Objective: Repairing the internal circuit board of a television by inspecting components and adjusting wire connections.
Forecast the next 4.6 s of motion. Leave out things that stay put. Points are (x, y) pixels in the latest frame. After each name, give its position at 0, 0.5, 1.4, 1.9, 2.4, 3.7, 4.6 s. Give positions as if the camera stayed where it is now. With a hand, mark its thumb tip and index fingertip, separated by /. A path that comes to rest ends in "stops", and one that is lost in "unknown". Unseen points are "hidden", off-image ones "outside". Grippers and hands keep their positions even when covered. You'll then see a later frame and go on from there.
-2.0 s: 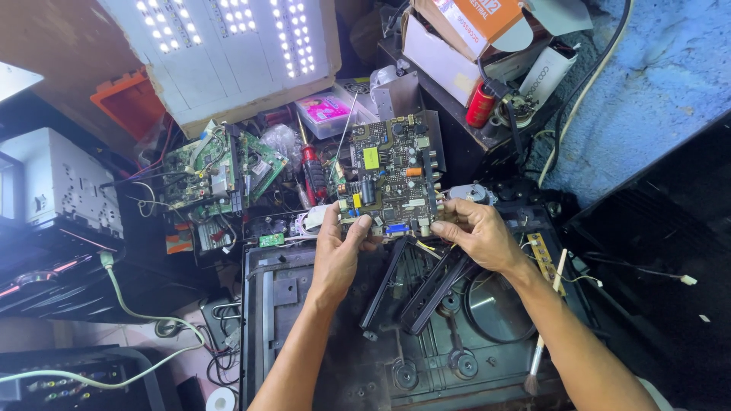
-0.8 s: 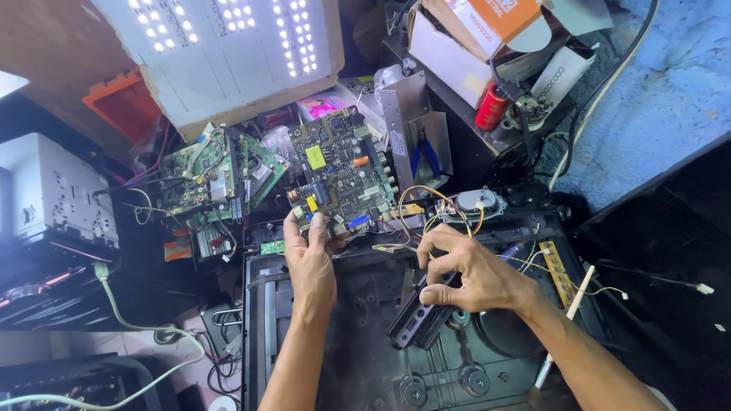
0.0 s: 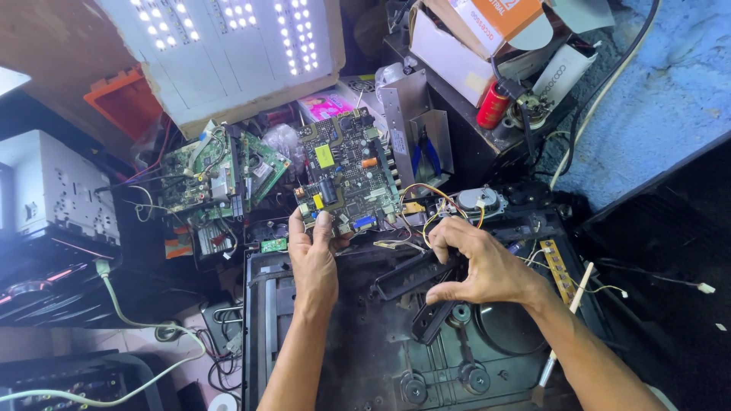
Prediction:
dark TV circuit board with yellow transformer: (348, 174) (376, 180) (396, 189) (398, 188) (398, 189) (391, 193) (392, 194)
black plastic port bracket with round holes: (416, 274) (476, 187) (473, 185) (466, 186) (468, 186) (456, 191) (465, 193)
left hand: (323, 213)/(316, 202) (344, 218)/(338, 201) (361, 224)/(358, 205) (362, 225)/(359, 205) (368, 227)/(362, 210) (378, 225)/(363, 213) (376, 226)/(360, 212)
right hand: (423, 299)/(445, 264) (482, 192)/(465, 187) (461, 213)/(468, 185) (454, 219)/(462, 186) (456, 221)/(464, 188) (469, 206)/(456, 205) (470, 202)/(457, 190)

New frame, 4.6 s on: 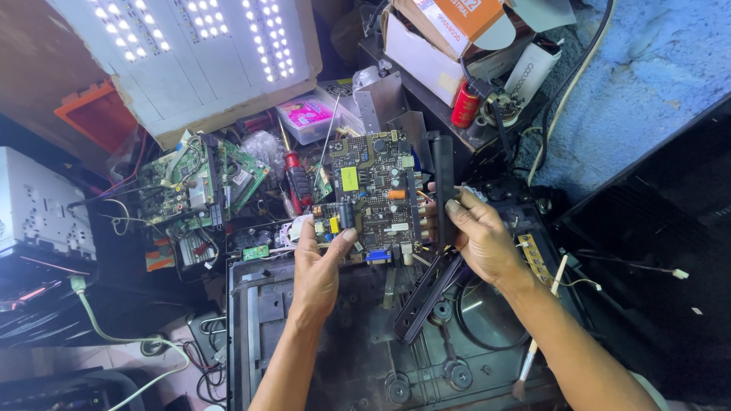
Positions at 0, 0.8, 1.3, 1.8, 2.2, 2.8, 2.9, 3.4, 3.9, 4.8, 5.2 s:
dark TV circuit board with yellow transformer: (371, 196) (378, 199) (378, 200) (380, 200) (380, 200) (382, 202) (381, 203) (381, 203) (383, 205) (386, 205) (379, 202)
left hand: (356, 229)/(340, 215) (361, 234)/(346, 220) (363, 232)/(348, 220) (365, 232)/(349, 221) (365, 233)/(349, 221) (366, 233)/(350, 222) (368, 233)/(352, 221) (369, 236)/(353, 222) (371, 241)/(352, 227) (370, 246)/(353, 231) (366, 242)/(347, 227)
right hand: (449, 200)/(436, 190) (437, 212)/(433, 199) (456, 195)/(429, 184) (437, 210)/(428, 184) (443, 211)/(429, 191) (444, 206)/(430, 187) (443, 206)/(431, 186) (442, 210)/(432, 183) (441, 220)/(442, 172) (438, 225)/(444, 167) (447, 218)/(441, 173)

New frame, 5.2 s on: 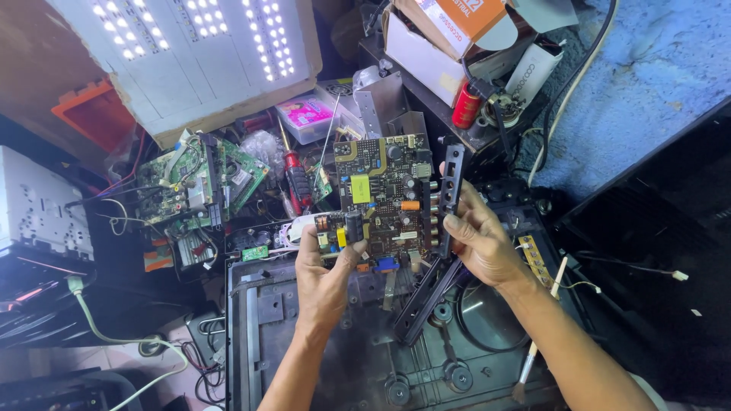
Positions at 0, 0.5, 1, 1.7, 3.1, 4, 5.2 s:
right hand: (449, 220)/(443, 175) (440, 224)/(442, 170) (439, 224)/(447, 167) (437, 222)/(454, 160) (444, 218)/(459, 161) (453, 208)/(444, 169) (445, 214)/(437, 177)

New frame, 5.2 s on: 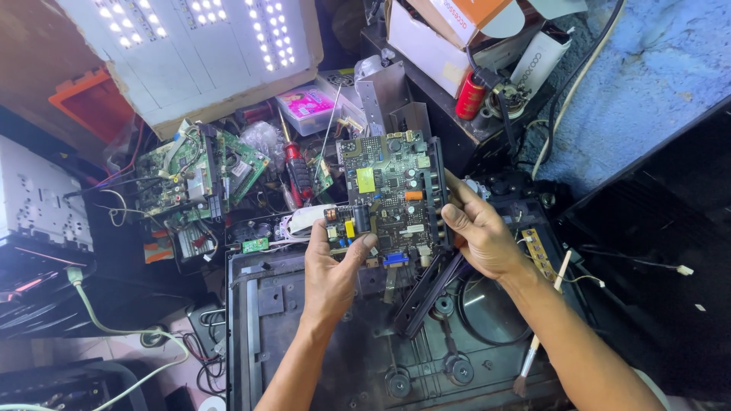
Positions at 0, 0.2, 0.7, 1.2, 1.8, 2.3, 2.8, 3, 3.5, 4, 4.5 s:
left hand: (377, 237)/(358, 220) (378, 238)/(359, 221) (390, 246)/(365, 230) (382, 249)/(351, 218) (374, 242)/(351, 215) (363, 234)/(346, 216) (364, 234)/(348, 216) (359, 231)/(348, 215) (349, 229)/(346, 218) (336, 228)/(345, 216) (324, 229)/(343, 215)
right hand: (448, 206)/(440, 169) (444, 208)/(440, 166) (437, 217)/(439, 166) (434, 219)/(433, 169) (444, 204)/(430, 167) (441, 217)/(431, 170) (438, 220)/(433, 170) (446, 206)/(432, 168) (439, 218)/(433, 171) (443, 204)/(431, 163) (439, 211)/(433, 165)

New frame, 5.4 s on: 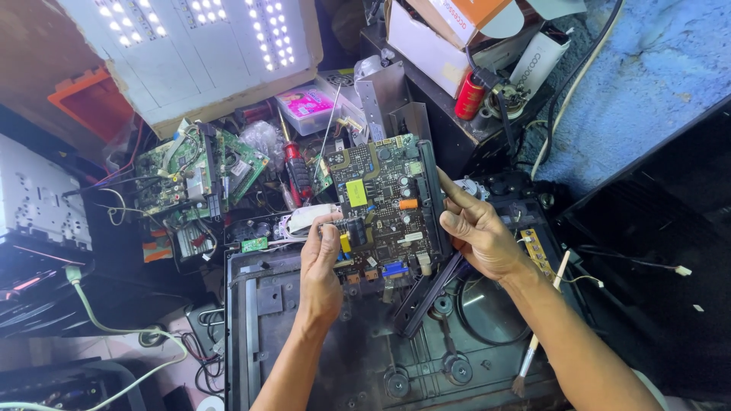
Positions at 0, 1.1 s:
left hand: (328, 228)/(343, 215) (354, 235)/(350, 217)

